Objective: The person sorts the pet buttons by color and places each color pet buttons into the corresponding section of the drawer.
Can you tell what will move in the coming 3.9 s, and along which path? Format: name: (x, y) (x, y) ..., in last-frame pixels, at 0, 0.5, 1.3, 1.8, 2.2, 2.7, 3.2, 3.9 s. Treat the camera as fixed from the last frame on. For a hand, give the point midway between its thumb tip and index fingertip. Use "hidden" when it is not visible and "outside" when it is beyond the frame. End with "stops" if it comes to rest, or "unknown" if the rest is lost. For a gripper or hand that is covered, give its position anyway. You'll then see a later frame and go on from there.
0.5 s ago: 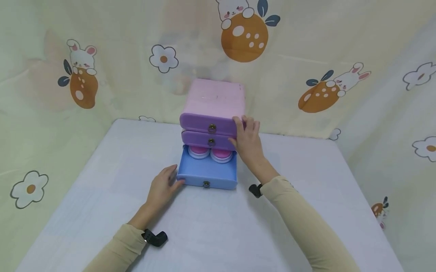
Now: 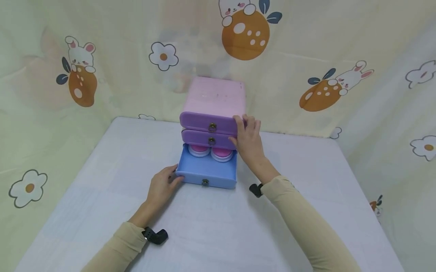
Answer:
blue plastic drawer: (207, 168) (207, 167) (209, 163) (209, 161) (209, 158) (210, 156) (209, 155) hidden
left hand: (189, 170) (191, 169) (194, 162) (194, 154) (195, 150) (196, 148) (198, 147) unknown

